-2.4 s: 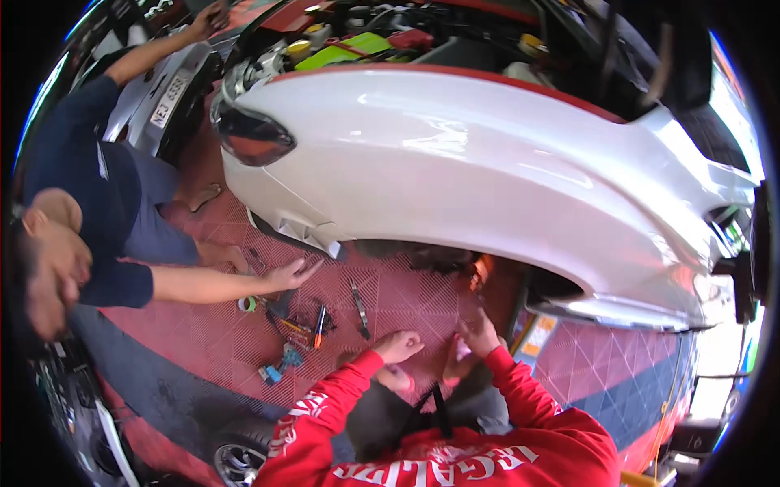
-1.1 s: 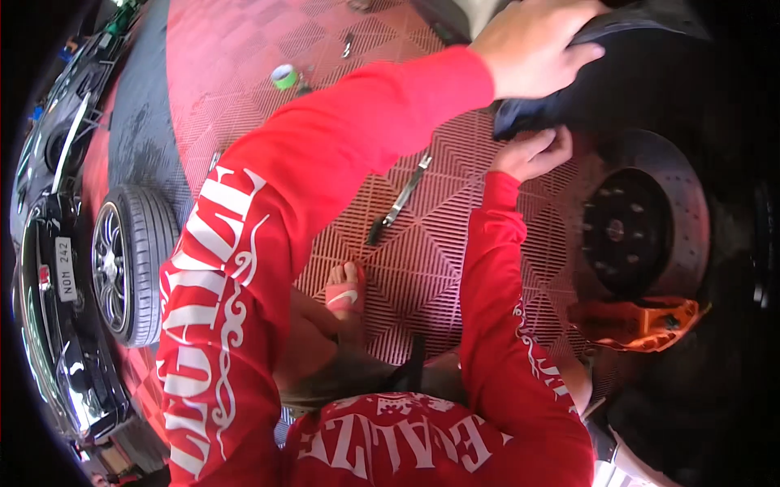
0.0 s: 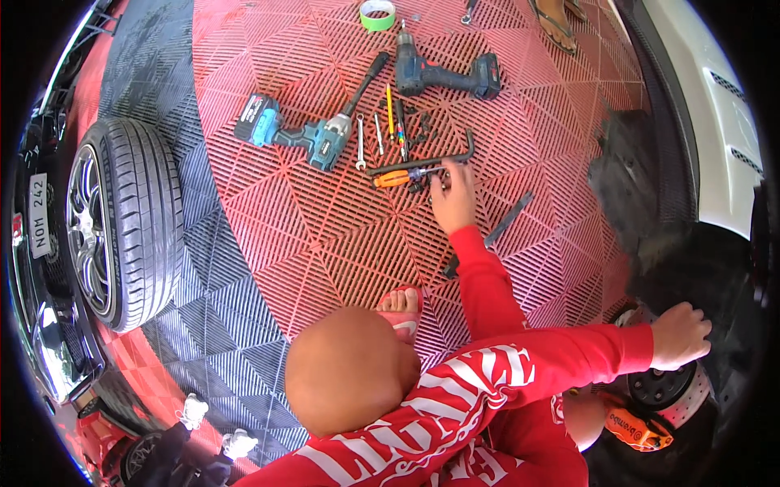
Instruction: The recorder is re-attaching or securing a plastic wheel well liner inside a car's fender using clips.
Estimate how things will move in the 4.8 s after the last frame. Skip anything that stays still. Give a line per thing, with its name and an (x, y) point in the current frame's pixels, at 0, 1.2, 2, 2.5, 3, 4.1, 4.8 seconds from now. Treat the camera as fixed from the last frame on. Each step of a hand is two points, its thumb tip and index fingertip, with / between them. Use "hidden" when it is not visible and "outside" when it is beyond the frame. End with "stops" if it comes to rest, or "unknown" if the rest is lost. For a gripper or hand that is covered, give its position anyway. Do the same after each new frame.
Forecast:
black plastic wheel well liner: (695, 292) (731, 307) (733, 306) (726, 305) (686, 301) stops
small black plastic clip: hidden (460, 132) hidden hidden hidden (399, 186) (374, 187)
left hand: (694, 356)/(692, 351) (708, 334)/(709, 328) (707, 341)/(708, 332) (693, 338)/(696, 332) (472, 204)/(465, 197) (392, 166)/(403, 170) (371, 172)/(378, 164)
right hand: (433, 169)/(446, 147) (471, 123)/(460, 122) (411, 145)/(411, 126) (455, 155)/(449, 155) (462, 159)/(458, 156) (431, 160)/(431, 146) (436, 143)/(441, 131)

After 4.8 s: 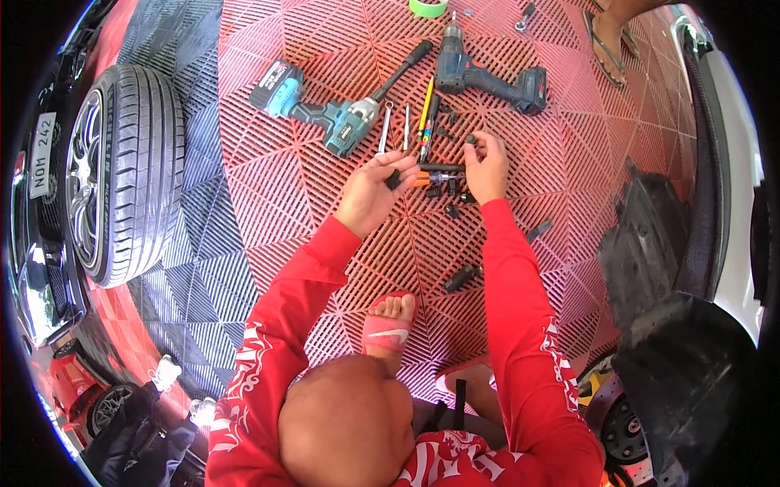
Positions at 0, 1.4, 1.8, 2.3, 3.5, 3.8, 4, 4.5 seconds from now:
black plastic wheel well liner: (685, 380) (685, 380) (685, 380) (685, 380) hidden hidden hidden (724, 392)
small black plastic clip: (392, 179) (455, 232) (463, 233) (499, 212) hidden hidden hidden hidden
left hand: (392, 162)/(401, 155) (441, 208)/(462, 215) (456, 230)/(458, 220) (485, 212)/(494, 204) unknown
right hand: (467, 144)/(475, 134) (459, 241)/(465, 226) (466, 240)/(471, 228) (496, 219)/(507, 207) (679, 364)/(686, 369) (685, 325)/(698, 333) (683, 350)/(697, 343) (693, 343)/(708, 337)

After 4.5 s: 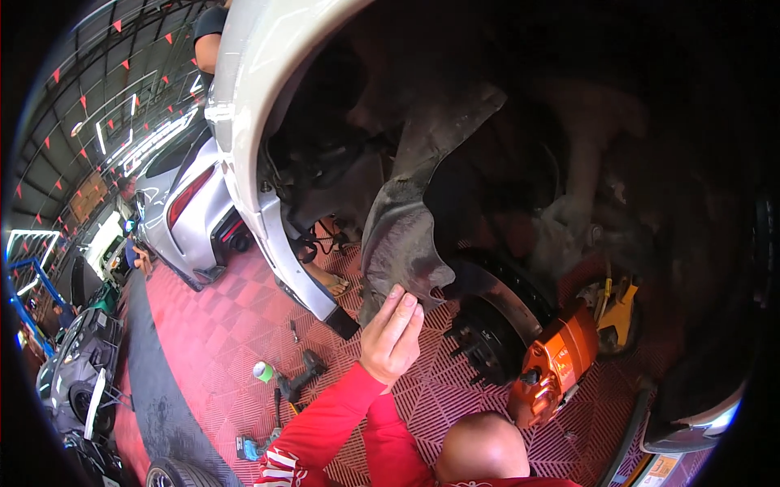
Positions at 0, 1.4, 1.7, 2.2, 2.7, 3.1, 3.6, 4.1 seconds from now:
black plastic wheel well liner: (412, 225) (362, 217) (377, 220) (368, 205) (371, 199) (367, 192) (373, 197) (371, 221)
left hand: (410, 314)/(417, 307) (367, 297)/(364, 285) (258, 267)/(215, 229) (322, 252)/(242, 194) (294, 222)/(243, 202) (325, 250)/(242, 217) (356, 252)/(290, 200) (332, 254)/(274, 216)
right hand: (344, 329)/(355, 304) (350, 329)/(365, 305) (326, 290)/(345, 268) (316, 277)/(340, 252) (295, 246)/(319, 204) (318, 264)/(340, 233) (335, 289)/(354, 253) (336, 269)/(350, 248)

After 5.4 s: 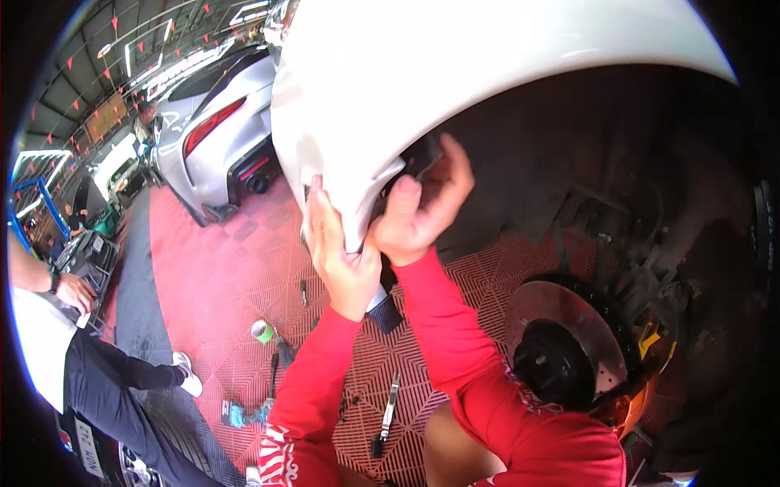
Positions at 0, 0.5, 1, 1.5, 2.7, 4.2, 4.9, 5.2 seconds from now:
black plastic wheel well liner: (469, 158) (477, 178) (459, 225) (472, 201) (442, 191) (446, 146) (455, 148) (458, 142)
left hand: (367, 227)/(316, 187) (356, 213)/(302, 167) (401, 215)/(328, 167) (383, 195)/(326, 168) (350, 181)/(314, 182) (279, 178)/(285, 176) (350, 163)/(306, 109) (355, 200)/(298, 144)
right hand: (395, 181)/(441, 137) (383, 161)/(408, 117) (449, 133)/(451, 124) (481, 125)/(505, 108) (405, 147)/(451, 144) (340, 190)/(396, 145) (351, 175)/(398, 129) (372, 174)/(398, 154)

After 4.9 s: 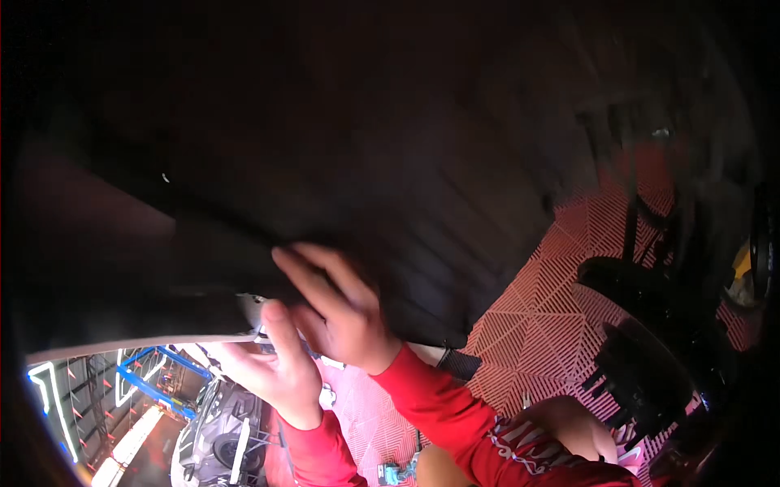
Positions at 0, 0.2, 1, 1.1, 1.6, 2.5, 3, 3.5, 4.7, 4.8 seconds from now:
black plastic wheel well liner: (366, 201) (359, 196) (391, 168) (378, 172) (372, 188) (389, 178) (410, 229) (433, 215) (381, 212) (385, 209)
left hand: (262, 303)/(214, 287) (285, 324)/(213, 321) (271, 277)/(239, 264) (237, 274)/(206, 269) (228, 253)/(189, 248) (272, 264)/(252, 246) (301, 309)/(276, 291) (348, 340)/(308, 331) (353, 317)/(356, 312) (350, 316)/(363, 319)
right hand: (287, 297)/(280, 248) (300, 287)/(300, 263) (291, 317)/(291, 275) (345, 210)/(413, 144) (311, 170)/(381, 100) (343, 174)/(400, 129) (262, 279)/(296, 275) (273, 266)/(288, 262) (422, 135)/(473, 122) (420, 137)/(471, 123)

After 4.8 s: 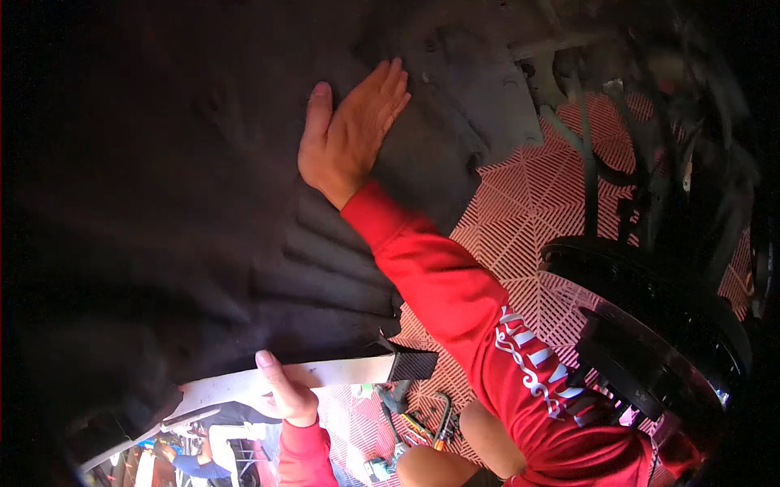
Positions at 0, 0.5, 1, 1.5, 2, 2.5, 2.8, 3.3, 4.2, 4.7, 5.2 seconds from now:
black plastic wheel well liner: (274, 195) (295, 200) (301, 217) (345, 233) (339, 222) (318, 209) (312, 206) (307, 202) (308, 206) (310, 211) (305, 206)
left hand: (258, 350)/(276, 348) (260, 348)/(286, 355) (455, 196)/(452, 163) (413, 117)/(408, 88) (417, 122)/(412, 86) (417, 96)/(421, 47) (410, 102)/(411, 52) (397, 94)/(401, 56) (394, 90)/(399, 56) (409, 85)/(401, 68) (411, 82)/(429, 45)
right hand: (309, 87)/(383, 60) (466, 82)/(525, 75) (484, 119)/(527, 104) (494, 77)/(539, 77) (477, 64)/(526, 63) (468, 58)/(519, 50) (416, 128)/(460, 109) (447, 77)/(473, 52) (412, 55)/(458, 42) (465, 50)/(515, 57) (458, 55)/(523, 56)

